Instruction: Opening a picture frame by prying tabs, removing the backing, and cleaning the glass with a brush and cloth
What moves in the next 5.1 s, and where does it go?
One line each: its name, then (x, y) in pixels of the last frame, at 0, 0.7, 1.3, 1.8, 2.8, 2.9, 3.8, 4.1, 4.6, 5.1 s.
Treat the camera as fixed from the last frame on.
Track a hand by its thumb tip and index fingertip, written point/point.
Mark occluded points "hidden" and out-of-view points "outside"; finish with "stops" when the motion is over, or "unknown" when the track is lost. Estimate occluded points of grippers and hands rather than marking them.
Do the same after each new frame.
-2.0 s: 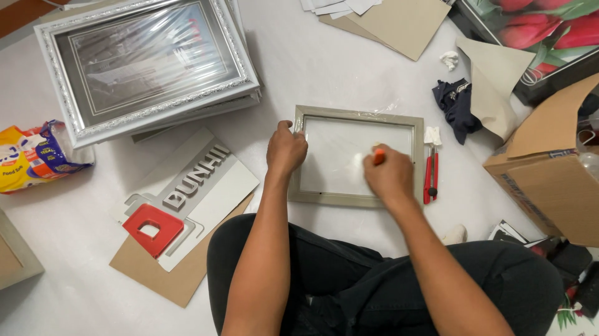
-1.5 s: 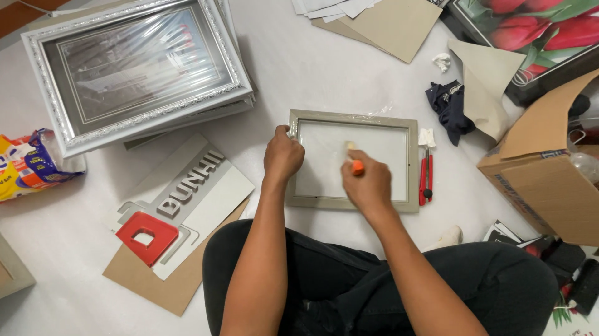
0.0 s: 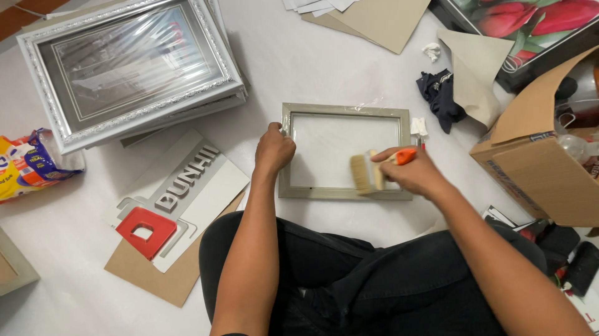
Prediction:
paintbrush with orange-tipped handle: (379, 168) (404, 170) (310, 145) (306, 171) (328, 131) (345, 132) (451, 175) (446, 166) stops
small white wiping cloth: (418, 127) (418, 127) (418, 127) (418, 127) (418, 127) (418, 127) (418, 127) (418, 133) (389, 140) (389, 126)
right hand: (383, 172)/(375, 160) (403, 175)/(398, 171) (313, 164)/(305, 154) (316, 184)/(307, 178) (330, 140)/(324, 128) (348, 141)/(342, 129) (434, 160)/(456, 147) (410, 140)/(416, 137) (385, 149)/(389, 145) (393, 134)/(387, 132)

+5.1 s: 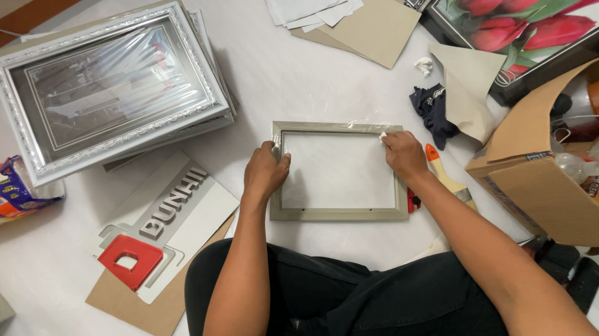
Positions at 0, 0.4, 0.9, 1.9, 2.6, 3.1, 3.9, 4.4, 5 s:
small white wiping cloth: (384, 137) (377, 179) (375, 148) (358, 136) (340, 135) (315, 190) (291, 166) hidden hidden
left hand: (287, 157)/(271, 147) (287, 158)/(272, 147) (289, 158)/(271, 147) (290, 157)/(273, 146) (284, 155)/(269, 143) (278, 157)/(268, 140) (280, 162)/(263, 138) (277, 164)/(263, 136) (276, 160)/(269, 141)
right hand: (388, 143)/(382, 141) (390, 184)/(380, 183) (385, 153)/(379, 151) (366, 138)/(365, 143) (350, 134)/(348, 136) (328, 190)/(328, 192) (304, 167)/(306, 169) (299, 185)/(296, 182) (383, 188)/(384, 192)

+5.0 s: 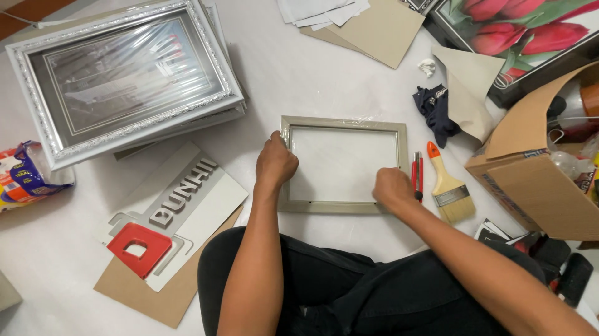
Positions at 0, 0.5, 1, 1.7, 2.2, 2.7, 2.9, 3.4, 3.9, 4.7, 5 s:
small white wiping cloth: hidden (326, 160) (324, 142) (389, 138) (302, 126) (387, 137) (325, 138) (390, 152) hidden hidden (342, 189)
right hand: (384, 186)/(385, 189) (328, 171)/(326, 170) (323, 154)/(323, 153) (391, 145)/(390, 147) (296, 140)/(294, 138) (385, 142)/(385, 146) (318, 149)/(317, 151) (388, 155)/(384, 158) (297, 173)/(293, 169) (303, 192)/(304, 193) (343, 190)/(340, 194)

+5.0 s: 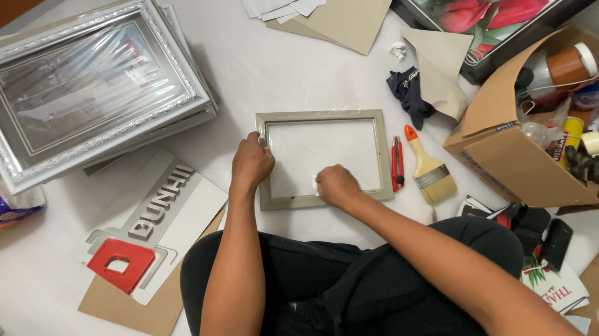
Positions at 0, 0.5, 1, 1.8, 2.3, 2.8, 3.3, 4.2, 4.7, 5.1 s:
paintbrush with orange-tipped handle: (427, 165) (427, 165) (421, 168) (367, 148) (381, 139) (343, 142) (374, 129) (385, 169) (375, 170) (303, 176)
small white wiping cloth: (317, 184) (398, 147) (391, 138) stops
right hand: (323, 184)/(321, 188) (407, 147)/(404, 143) (411, 166)/(421, 161) (374, 160)/(362, 147) (386, 150)/(381, 138) (349, 155)/(339, 144) (376, 141)/(373, 128) (381, 162)/(391, 169) (378, 175)/(369, 170) (301, 182)/(304, 179)

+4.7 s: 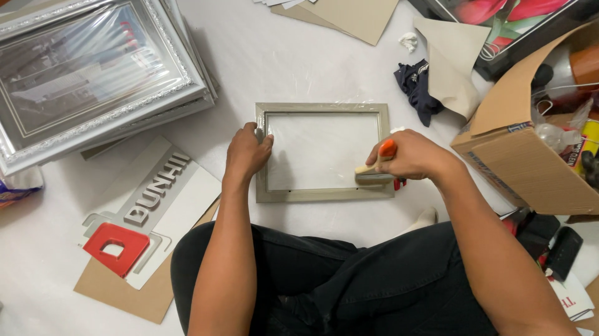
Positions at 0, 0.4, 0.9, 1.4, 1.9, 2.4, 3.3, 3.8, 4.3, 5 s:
paintbrush with orange-tipped handle: (377, 166) (303, 168) (289, 149) (291, 113) (296, 135) (395, 124) (433, 156) stops
small white wiping cloth: (398, 131) (398, 131) (398, 131) (398, 131) (398, 131) (397, 132) (396, 134) (364, 140) (341, 165) (369, 122)
left hand: (269, 139)/(254, 129) (262, 137)/(250, 128) (256, 127)/(249, 126) (253, 118)/(249, 126) (255, 119)/(248, 126) (258, 121)/(249, 126) (259, 123)/(248, 127) (266, 130)/(250, 127) (270, 136)/(251, 129) (272, 138)/(252, 131)
right hand: (381, 172)/(372, 166) (300, 175)/(304, 172) (288, 144)/(289, 138) (299, 107)/(303, 108) (304, 136)/(302, 131) (396, 120)/(396, 120) (398, 140)/(406, 136) (370, 147)/(370, 140) (350, 173)/(351, 171) (355, 147)/(368, 127)

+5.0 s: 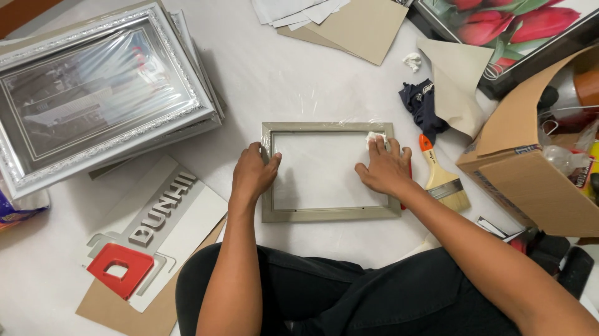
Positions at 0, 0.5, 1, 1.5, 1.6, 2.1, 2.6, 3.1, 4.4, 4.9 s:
small white wiping cloth: (374, 139) (375, 160) (352, 196) (305, 194) (335, 193) (315, 198) (283, 137) (282, 197) (299, 159) (305, 163)
left hand: (278, 157)/(258, 148) (279, 157)/(259, 147) (282, 155)/(262, 146) (278, 149)/(261, 144) (279, 150)/(262, 144) (273, 143)/(260, 145) (267, 136)/(258, 142) (266, 135)/(258, 143) (269, 141)/(257, 144) (280, 145)/(261, 143)
right hand: (360, 165)/(374, 144) (371, 180)/(375, 161) (341, 216)/(353, 200) (298, 218)/(305, 195) (325, 212)/(337, 194) (311, 219)/(314, 200) (280, 170)/(284, 140) (286, 222)/(287, 197) (293, 188)/(299, 162) (302, 191)/(307, 165)

